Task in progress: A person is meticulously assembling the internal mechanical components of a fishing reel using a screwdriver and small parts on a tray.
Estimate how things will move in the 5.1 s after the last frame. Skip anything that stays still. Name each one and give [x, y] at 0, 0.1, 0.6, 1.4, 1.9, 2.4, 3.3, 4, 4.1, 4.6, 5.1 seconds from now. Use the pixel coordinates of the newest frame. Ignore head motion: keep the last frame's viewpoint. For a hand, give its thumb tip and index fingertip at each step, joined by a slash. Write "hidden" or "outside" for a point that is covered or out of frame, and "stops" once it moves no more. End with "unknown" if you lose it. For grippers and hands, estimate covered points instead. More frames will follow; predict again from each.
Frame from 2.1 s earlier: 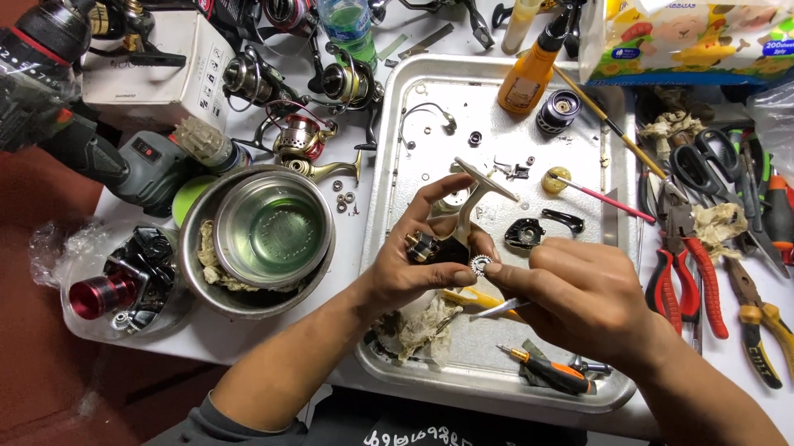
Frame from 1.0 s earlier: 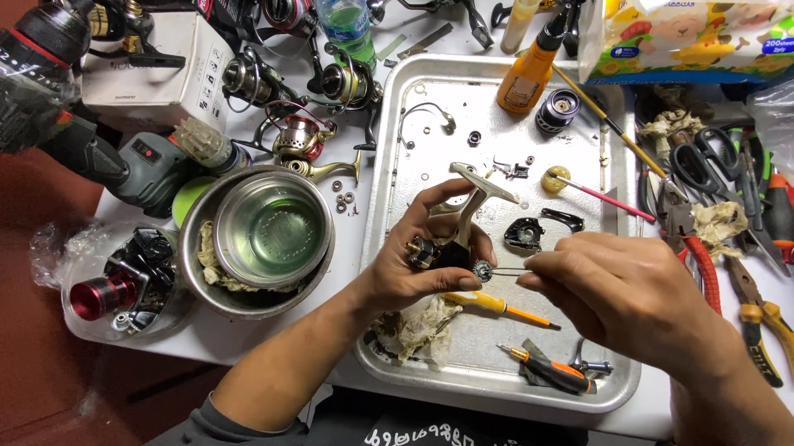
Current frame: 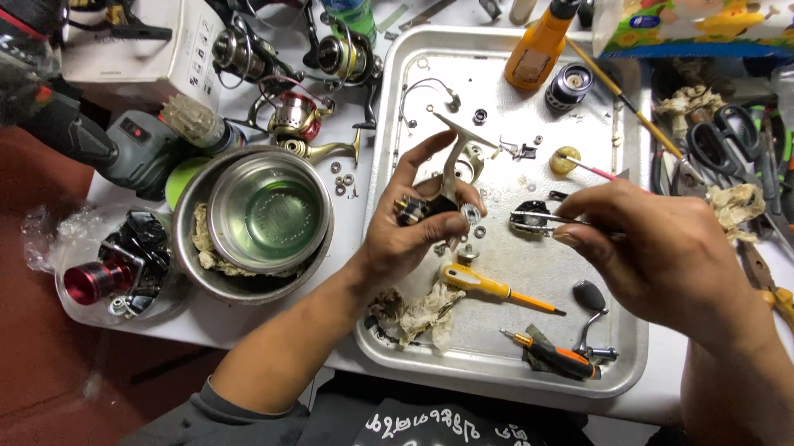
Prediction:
silver and black fishing reel body: [440, 202] [435, 199] [432, 200] [436, 203] [437, 202] [442, 203] [432, 195] [420, 188] [421, 189] [433, 205] [447, 218]
metal tweezers: [548, 222] [533, 228] [462, 301] [456, 312] [484, 309] [538, 270] [515, 232] [467, 208] [476, 205] [502, 226] [517, 235]
small round silver gear: [470, 213] [465, 208] [461, 208] [464, 212] [465, 211] [471, 213] [460, 203] [447, 195] [448, 196] [462, 216] [477, 234]
left hand: [460, 225]/[452, 133] [457, 217]/[447, 130] [455, 216]/[444, 129] [458, 220]/[449, 134] [459, 219]/[451, 133] [463, 221]/[454, 134] [450, 211]/[436, 123] [438, 203]/[418, 113] [440, 204]/[422, 115] [454, 227]/[445, 129] [469, 246]/[465, 143]
right hand: [566, 238]/[568, 215] [550, 247]/[551, 227] [476, 315]/[483, 297] [465, 326]/[488, 329] [507, 316]/[504, 316] [565, 277]/[554, 278] [529, 240]/[536, 232] [485, 209]/[498, 203] [488, 212]/[493, 201] [522, 233]/[520, 211] [525, 236]/[524, 226]

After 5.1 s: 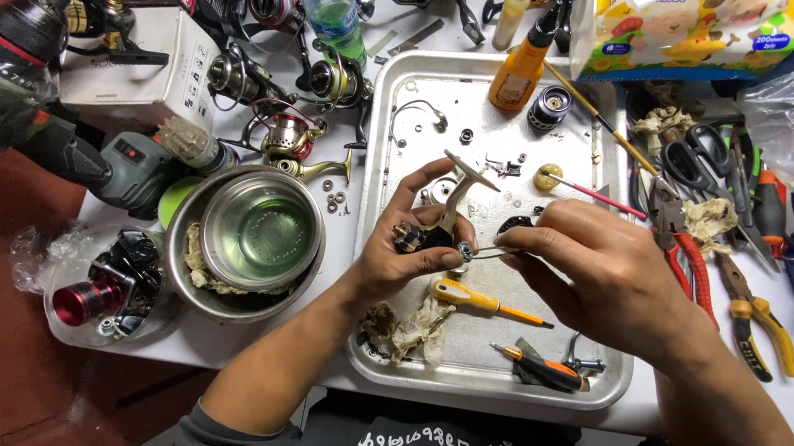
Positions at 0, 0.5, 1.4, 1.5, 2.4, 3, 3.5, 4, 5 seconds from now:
silver and black fishing reel body: [435, 234] [400, 202] [406, 221] [410, 223] [421, 235] [419, 240] [415, 241] [446, 278] [415, 202]
metal tweezers: [498, 251] [489, 221] [458, 319] [455, 327] [458, 343] [456, 346] [451, 349] [465, 348] [465, 348]
small round silver gear: [464, 250] [469, 220] [449, 229] stops
left hand: [457, 261]/[452, 163] [390, 189]/[380, 126] [358, 200]/[423, 143] [363, 201]/[431, 147] [368, 189]/[450, 162] [369, 192]/[454, 167] [362, 190]/[452, 169] [419, 303]/[490, 222] [429, 206]/[438, 178]
right hand: [509, 251]/[508, 242] [499, 220]/[508, 219] [460, 327]/[460, 318] [460, 333]/[461, 315] [466, 343]/[479, 341] [469, 351]/[477, 345] [451, 359]/[472, 346] [521, 266]/[531, 230] [409, 335]/[407, 326]

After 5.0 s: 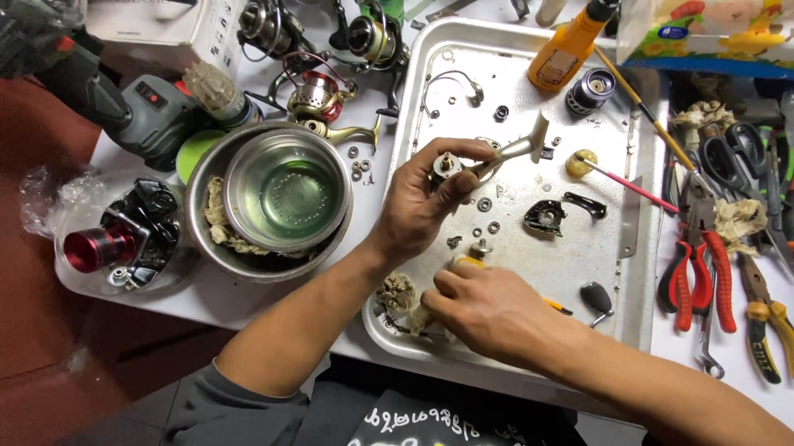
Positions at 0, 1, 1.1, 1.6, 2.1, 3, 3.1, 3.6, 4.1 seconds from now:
silver and black fishing reel body: [462, 170] [477, 192] [477, 186] [474, 184] [494, 201] [499, 196] stops
small stained tissue wad: [397, 292] hidden hidden [460, 276] [514, 200] stops
left hand: [478, 174]/[487, 147] [501, 224]/[504, 178] [499, 217]/[501, 176] [444, 156]/[495, 151] [471, 177]/[519, 171] [488, 197]/[520, 168] [493, 205]/[524, 169] [497, 210]/[527, 169] [498, 211]/[530, 168]
right hand: [434, 308]/[431, 299] [405, 293]/[399, 287] [408, 300]/[406, 291] [456, 297]/[457, 282] [524, 219]/[528, 202] [503, 216]/[507, 202] [502, 212]/[506, 201] [506, 214]/[512, 207] [511, 214]/[515, 206]

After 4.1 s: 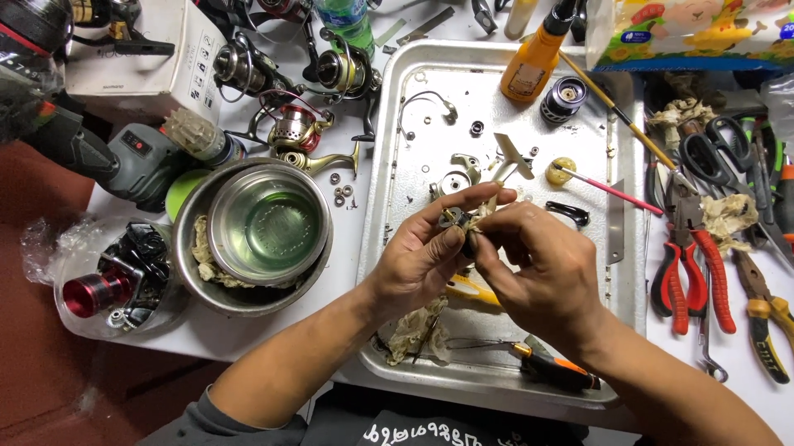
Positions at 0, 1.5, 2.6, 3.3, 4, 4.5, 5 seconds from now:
silver and black fishing reel body: [468, 221] [470, 223] [477, 229] [472, 225] [416, 197] [436, 213] [447, 215]
small stained tissue wad: [479, 217] [475, 233] [480, 250] [475, 253] [434, 269] hidden hidden
left hand: [461, 236]/[493, 189] [458, 243]/[489, 192] [462, 261]/[495, 199] [461, 253]/[488, 194] [374, 203]/[419, 141] [391, 194]/[454, 157] [408, 188]/[469, 166]
right hand: [477, 236]/[480, 228] [468, 248]/[467, 248] [491, 273]/[483, 251] [488, 273]/[481, 257] [441, 289]/[441, 273] [432, 317]/[428, 304] [429, 322]/[416, 314]

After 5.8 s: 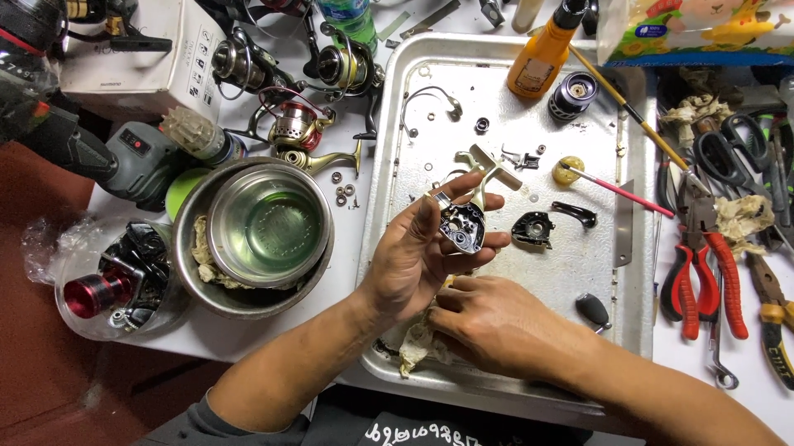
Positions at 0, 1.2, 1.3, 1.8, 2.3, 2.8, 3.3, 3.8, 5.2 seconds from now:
silver and black fishing reel body: [463, 223] [458, 219] [457, 220] [439, 203] [405, 183] [391, 183] [323, 170] [349, 179] [401, 193]
yellow screwdriver: [483, 301] [483, 301] [483, 301] [468, 296] [450, 327] [428, 356] [478, 285] [442, 326] [504, 315]
large crumpled tissue: [417, 343] [417, 343] [417, 343] [417, 343] [417, 343] [388, 355] [413, 286] [378, 326] [378, 326]
left hand: [432, 204]/[478, 182] [423, 210]/[476, 191] [424, 206]/[477, 190] [443, 212]/[454, 198] [419, 201]/[422, 181] [408, 202]/[412, 179] [346, 187]/[343, 161] [369, 197]/[370, 171] [432, 206]/[430, 191]
right hand: [439, 329]/[444, 324] [479, 307]/[473, 288] [491, 296]/[490, 287] [487, 311]/[492, 298] [473, 323]/[458, 301] [463, 334]/[437, 323] [477, 286]/[473, 266] [471, 312]/[429, 283] [514, 304]/[490, 283]

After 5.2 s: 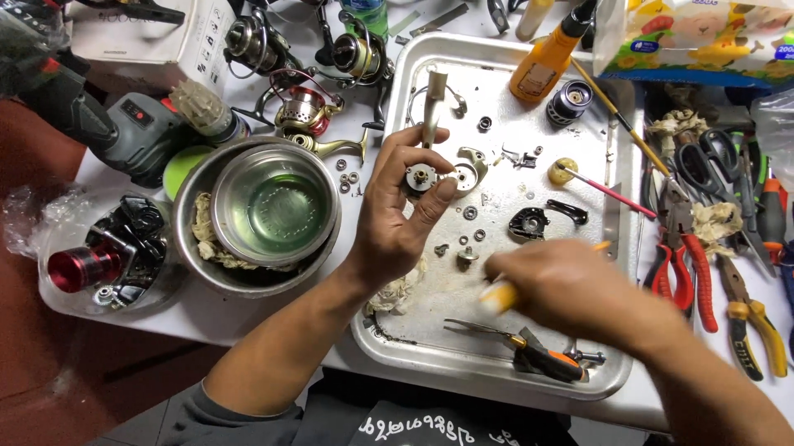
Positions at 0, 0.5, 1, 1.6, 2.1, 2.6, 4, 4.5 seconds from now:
silver and black fishing reel body: [422, 171] [428, 172] [439, 177] [463, 213] [478, 231] [478, 233] [457, 234] [457, 235]
yellow screwdriver: [511, 292] [588, 210] [580, 218] [744, 203] [664, 213] [651, 208] [593, 219] [591, 211]
thin metal shaft: hidden [540, 195] [531, 204] [564, 228] hidden hidden hidden hidden
left hand: [452, 183]/[449, 171] [451, 187]/[451, 174] [462, 195]/[461, 180] [489, 236]/[484, 217] [508, 260]/[489, 234] [507, 260]/[489, 234] [478, 233]/[466, 229] [479, 236]/[467, 233]
right hand: [513, 290]/[490, 269] [580, 223]/[591, 214] [584, 233]/[587, 228] [786, 190]/[690, 175] [632, 227]/[697, 182] [625, 215]/[685, 181] [596, 246]/[606, 205] [624, 208]/[629, 171]

